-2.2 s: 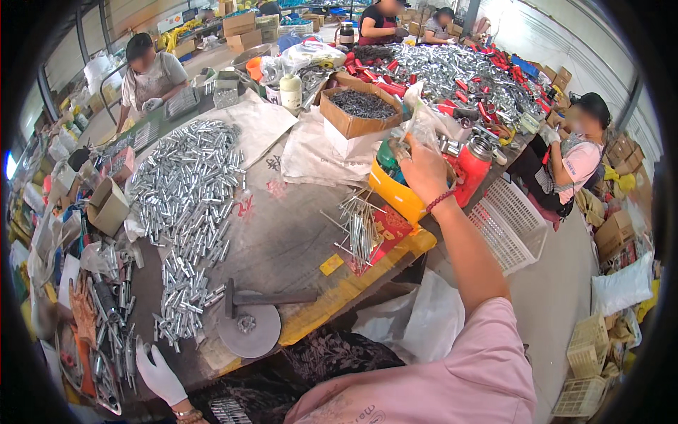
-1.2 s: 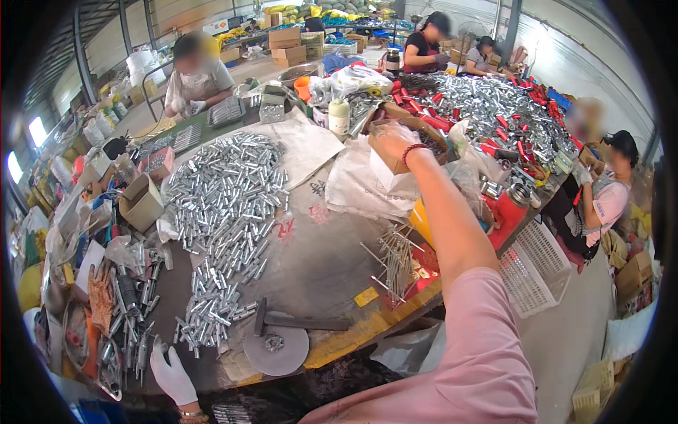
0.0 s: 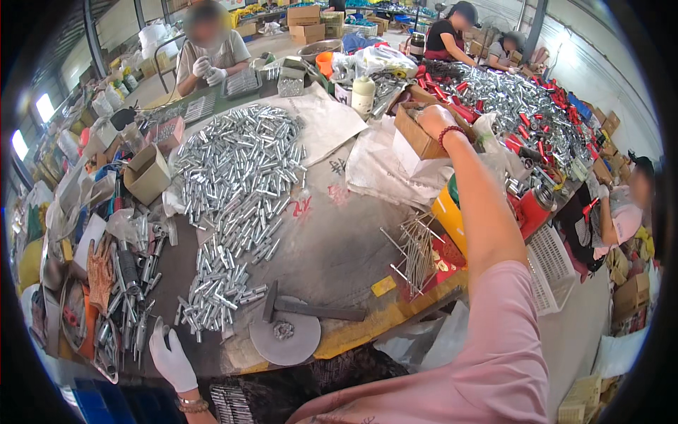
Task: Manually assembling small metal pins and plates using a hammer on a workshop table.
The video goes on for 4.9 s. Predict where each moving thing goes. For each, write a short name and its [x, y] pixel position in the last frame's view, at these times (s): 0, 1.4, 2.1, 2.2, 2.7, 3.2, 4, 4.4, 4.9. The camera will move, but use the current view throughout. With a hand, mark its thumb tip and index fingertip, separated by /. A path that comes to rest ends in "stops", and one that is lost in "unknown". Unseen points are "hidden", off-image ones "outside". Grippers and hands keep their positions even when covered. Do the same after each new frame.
handful of small dark pins: hidden hidden hidden [339, 257] [353, 256] stops
short silver metal sleeve: hidden hidden hidden hidden hidden [192, 332] [200, 347] [216, 332] [220, 334]
left hand: [168, 333]/[157, 320] [170, 327]/[159, 314] [170, 324]/[160, 312] [170, 324]/[160, 313] [190, 329]/[179, 314] [198, 335]/[186, 318] [190, 354]/[186, 336] [215, 339]/[211, 332] [221, 341]/[219, 333]
right hand: [416, 114]/[420, 118] [327, 223]/[331, 240] [348, 247]/[342, 239] [346, 247]/[343, 239] [364, 254]/[352, 240] [330, 328]/[327, 320] [421, 276]/[415, 265] [445, 278]/[441, 272] [431, 301]/[426, 290]

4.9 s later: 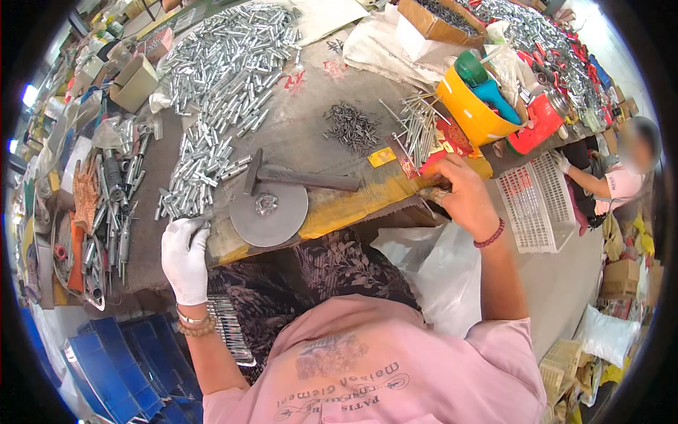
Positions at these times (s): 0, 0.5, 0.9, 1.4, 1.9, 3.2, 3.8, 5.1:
short silver metal sleeve: [202, 225] [191, 221] hidden hidden hidden [218, 232] [210, 239] hidden
left hand: [203, 233]/[201, 223] [193, 228]/[188, 223] [192, 217]/[183, 212] [180, 225]/[171, 219] [177, 223]/[163, 217] [224, 237]/[210, 223] [218, 239]/[194, 231] [177, 216]/[159, 206]
right hand: [436, 189]/[431, 175] [428, 207]/[429, 199] [378, 278]/[371, 267] [341, 286]/[335, 285] [338, 296]/[333, 295] [268, 169]/[267, 168] [276, 168]/[277, 166] [359, 289]/[362, 284]

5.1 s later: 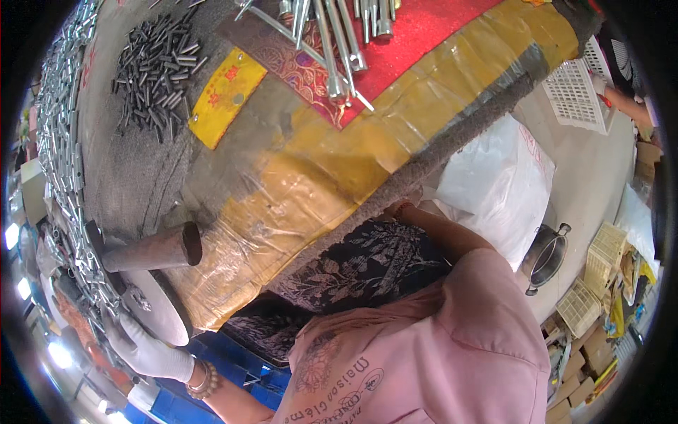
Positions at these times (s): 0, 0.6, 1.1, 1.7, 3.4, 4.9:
thin silver metal rod: hidden hidden hidden [523, 140] [173, 309] [177, 296]
left hand: [118, 314]/[105, 310] [118, 331]/[103, 332] [120, 311]/[106, 310] [139, 296]/[118, 297] [177, 319]/[162, 310] [180, 316]/[162, 312]
right hand: [378, 202]/[381, 193] [350, 202]/[356, 185] [346, 204]/[343, 201] [463, 163]/[473, 138] [189, 303]/[175, 306] [195, 100]/[157, 108]

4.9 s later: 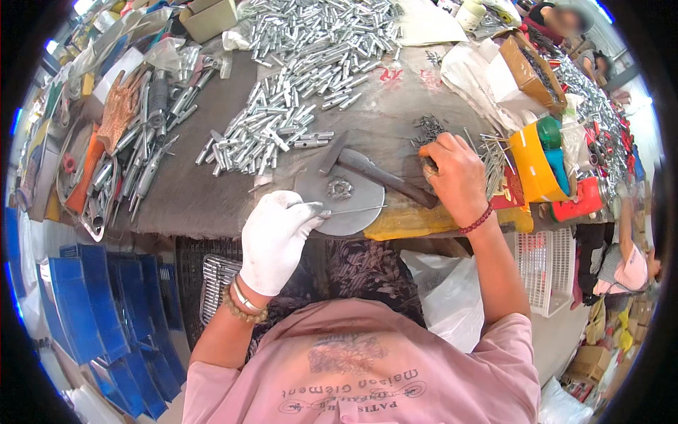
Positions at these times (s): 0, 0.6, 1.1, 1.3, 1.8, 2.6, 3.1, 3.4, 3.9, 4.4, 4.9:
thin silver metal rod: [355, 210] [346, 211] hidden hidden hidden hidden hidden [344, 210] [364, 201] [380, 194] [367, 203]
left hand: [316, 221]/[316, 207] [319, 221]/[321, 209] [319, 227]/[316, 223] [314, 222]/[314, 213] [318, 225]/[319, 214] [319, 229]/[325, 212] [327, 220]/[323, 206] [322, 218]/[320, 213] [317, 213]/[319, 197] [341, 199]/[342, 190] [345, 209]/[328, 210]
right hand: [432, 166]/[425, 154] [351, 224]/[343, 207] [342, 228]/[339, 210] [338, 230]/[330, 211] [338, 232]/[330, 214] [338, 237]/[336, 218] [344, 226]/[342, 202] [356, 205]/[345, 177] [274, 190]/[242, 180] [237, 203]/[191, 177] [198, 211]/[175, 185]

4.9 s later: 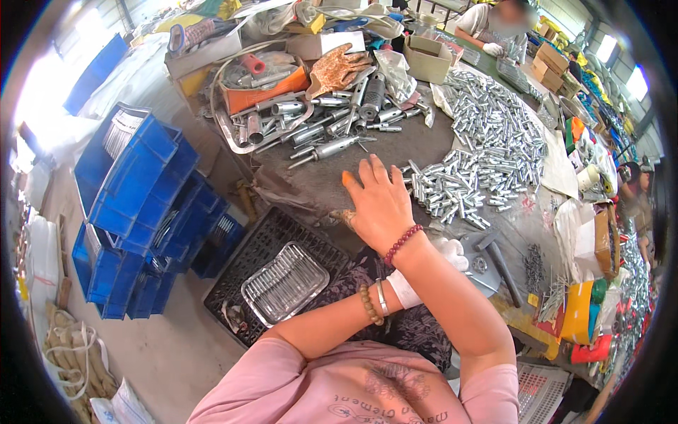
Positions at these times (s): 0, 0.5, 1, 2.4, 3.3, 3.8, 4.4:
hammer with dark wooden handle: [501, 265] [501, 265] [501, 265] [501, 265] [499, 256] [502, 281] [491, 285]
left hand: [462, 278]/[451, 273] [460, 277]/[449, 270] [452, 277]/[456, 270] [446, 278]/[443, 270] [447, 273]/[454, 265] stops
right hand: [351, 207]/[348, 173] [342, 211]/[347, 175] [483, 154]/[496, 125] [531, 194]/[521, 170] [503, 274]/[505, 250] [501, 304]/[504, 277] [489, 308]/[492, 283]

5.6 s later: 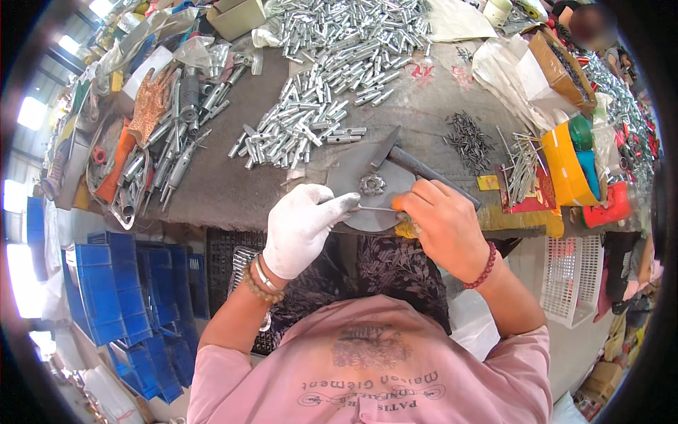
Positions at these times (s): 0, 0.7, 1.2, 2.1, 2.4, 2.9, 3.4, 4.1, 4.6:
hammer with dark wooden handle: [418, 167] [418, 167] [418, 167] [418, 167] [414, 173] [387, 204] [400, 207] [400, 171] [400, 171]
short silver metal sleeve: [353, 208] [353, 207] [345, 203] [345, 207] [348, 206] [349, 205] [350, 205] [351, 212] [340, 214]
thin silver metal rod: [377, 209] [376, 207] [366, 201] [373, 206] [383, 205] [376, 202] [377, 203] [373, 223] [358, 247]
left hand: [339, 218]/[355, 198] [340, 220]/[354, 199] [331, 217]/[345, 198] [336, 218]/[338, 206] [338, 216]/[338, 205] [341, 214]/[336, 204] [340, 217]/[338, 205] [337, 213]/[342, 199] [336, 233]/[325, 202]
right hand: [415, 218]/[403, 207] [414, 217]/[401, 205] [399, 208]/[393, 204] [417, 200]/[399, 176] [441, 197]/[421, 161] [424, 224]/[396, 198] [430, 231]/[405, 204] [402, 245]/[396, 226] [371, 276]/[361, 263]

